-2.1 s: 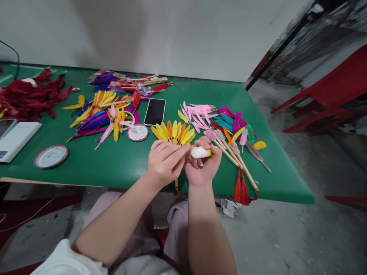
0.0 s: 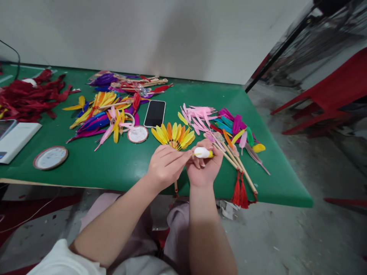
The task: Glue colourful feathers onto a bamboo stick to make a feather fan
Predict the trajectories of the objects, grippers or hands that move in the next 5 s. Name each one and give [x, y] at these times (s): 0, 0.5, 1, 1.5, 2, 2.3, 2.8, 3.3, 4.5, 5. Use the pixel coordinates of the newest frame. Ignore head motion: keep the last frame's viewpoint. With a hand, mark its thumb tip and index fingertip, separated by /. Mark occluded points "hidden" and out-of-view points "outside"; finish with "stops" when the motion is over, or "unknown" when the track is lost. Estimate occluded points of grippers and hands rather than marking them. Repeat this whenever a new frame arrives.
yellow feather: [193, 155] [190, 152] [195, 154] [190, 154] [181, 161] [176, 159] [183, 156] [174, 163] [187, 154] [188, 153]
left hand: [186, 159]/[193, 155] [185, 157]/[191, 151] [188, 161]/[194, 156] [185, 159]/[190, 154] [185, 158]/[189, 155] [184, 155]/[186, 153] [181, 156]/[184, 152] [180, 154]/[183, 151] [183, 159]/[186, 156] [183, 159]/[187, 155]

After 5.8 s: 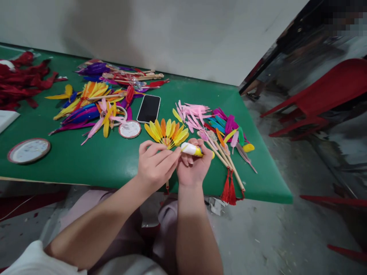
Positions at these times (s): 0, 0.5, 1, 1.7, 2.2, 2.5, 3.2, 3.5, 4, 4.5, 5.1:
yellow glue tube with white tip: [197, 151] [196, 150] [213, 151] [206, 142] [203, 141] stops
yellow feather: [182, 150] [181, 151] [160, 161] [152, 137] [155, 138] [152, 138] [145, 139] [148, 142] [153, 144] [154, 147] [150, 142]
left hand: [177, 156]/[181, 151] [174, 155]/[179, 150] [171, 147]/[169, 149] [150, 138]/[153, 136] [150, 140]/[157, 135] [151, 137]/[156, 136] [150, 142]/[145, 132] [150, 142]/[146, 130] [146, 141]/[149, 144] [147, 144]/[151, 150] [158, 148]/[156, 125]
right hand: [202, 145]/[201, 147] [203, 144]/[203, 145] [229, 145]/[211, 146] [199, 142]/[210, 132] [196, 145]/[203, 138] [193, 145]/[206, 135] [161, 159]/[168, 161] [161, 160]/[168, 162] [181, 146]/[177, 142] [171, 149]/[168, 145] [160, 151]/[160, 153]

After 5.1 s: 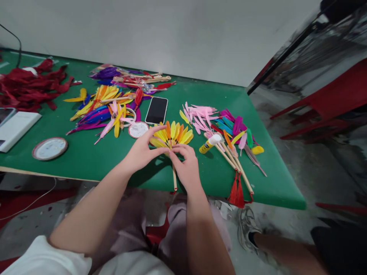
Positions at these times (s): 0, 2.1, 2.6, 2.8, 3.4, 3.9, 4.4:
yellow glue tube with white tip: [209, 144] [267, 190] [277, 179] [260, 188] [244, 191] [240, 190] [239, 200]
yellow feather: [159, 143] [186, 170] [171, 156] [171, 153] [175, 159] [178, 154] [176, 152]
left hand: [167, 148]/[165, 126] [178, 198]/[175, 192] [168, 159]/[157, 141] [172, 154]/[159, 137] [177, 160]/[165, 144] [179, 156]/[171, 145] [177, 154]/[168, 146]
right hand: [168, 152]/[168, 153] [286, 190]/[246, 166] [300, 183]/[258, 159] [259, 178]/[241, 165] [225, 180]/[237, 163] [219, 177]/[237, 163] [218, 190]/[241, 172]

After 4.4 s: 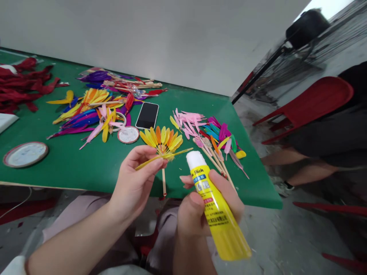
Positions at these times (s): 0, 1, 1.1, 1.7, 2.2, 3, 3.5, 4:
yellow glue tube with white tip: [213, 200] [240, 189] [242, 189] [234, 184] [223, 182] [207, 165] stops
yellow feather: [161, 157] [165, 159] [165, 157] [164, 157] [171, 162] [169, 164] [173, 165] [174, 166]
left hand: [162, 159]/[154, 151] [166, 158]/[168, 155] [165, 158]/[170, 154] [162, 161]/[162, 151] [164, 169]/[175, 160] [163, 171]/[172, 157] [165, 173]/[175, 162] [163, 175]/[176, 165]
right hand: [196, 192]/[216, 175] [239, 187]/[239, 169] [241, 185]/[239, 168] [231, 179]/[232, 162] [228, 185]/[218, 167] [223, 165]/[209, 159] [218, 165]/[204, 160] [217, 164]/[200, 154]

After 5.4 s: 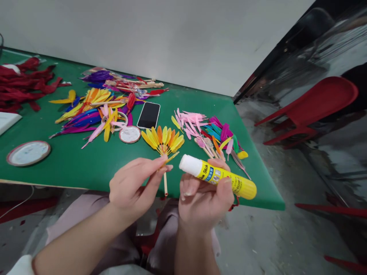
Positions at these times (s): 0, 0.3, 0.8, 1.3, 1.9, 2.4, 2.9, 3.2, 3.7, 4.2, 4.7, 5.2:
yellow glue tube with white tip: [218, 176] [217, 184] [217, 187] [217, 187] [217, 188] [217, 188] [217, 188] [218, 188] [222, 186] [222, 184] [218, 183] [219, 183]
yellow feather: [169, 160] [172, 163] [173, 163] [174, 164] [174, 163] [174, 163] [174, 163] [174, 163] stops
left hand: [161, 172]/[169, 160] [167, 173]/[175, 162] [168, 174]/[179, 163] [169, 176]/[179, 162] [168, 176]/[178, 162] [167, 177]/[179, 162] [168, 175]/[179, 162] stops
right hand: [226, 174]/[212, 165] [218, 181]/[211, 170] [215, 184]/[213, 173] [215, 186]/[212, 173] [215, 187]/[212, 173] [214, 187]/[212, 173] [213, 187]/[211, 173] [214, 185]/[211, 173] [221, 186]/[216, 172] [222, 183]/[217, 169] [219, 181]/[212, 171] [219, 181]/[213, 170]

